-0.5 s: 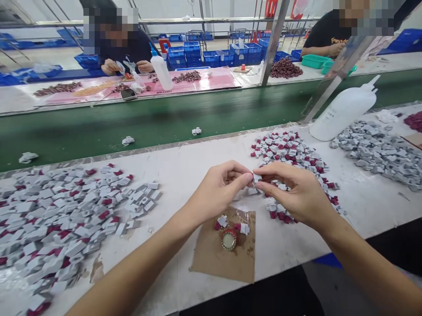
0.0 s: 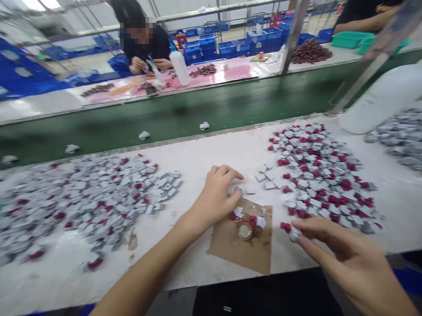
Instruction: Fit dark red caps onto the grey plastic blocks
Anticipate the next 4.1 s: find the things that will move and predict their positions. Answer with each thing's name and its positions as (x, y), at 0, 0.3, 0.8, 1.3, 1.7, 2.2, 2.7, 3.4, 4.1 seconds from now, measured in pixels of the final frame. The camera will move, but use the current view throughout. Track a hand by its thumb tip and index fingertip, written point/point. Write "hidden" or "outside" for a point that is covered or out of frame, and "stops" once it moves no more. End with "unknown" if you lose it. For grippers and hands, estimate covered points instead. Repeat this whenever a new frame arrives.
grey block with dark red cap: (290, 231) (281, 232) (266, 234) (251, 233) (252, 235) (265, 206) (263, 209) (244, 122) (265, 134)
small grey plastic block: hidden hidden (201, 205) (202, 205) (203, 205) (248, 206) (253, 207) (256, 168) (258, 134)
left hand: (233, 187)/(242, 181) (177, 189)/(173, 181) (192, 204)/(201, 204) (199, 205)/(201, 203) (205, 208)/(205, 203) (257, 212)/(254, 204) (265, 212)/(265, 207) (242, 126)/(241, 122) (269, 138)/(264, 133)

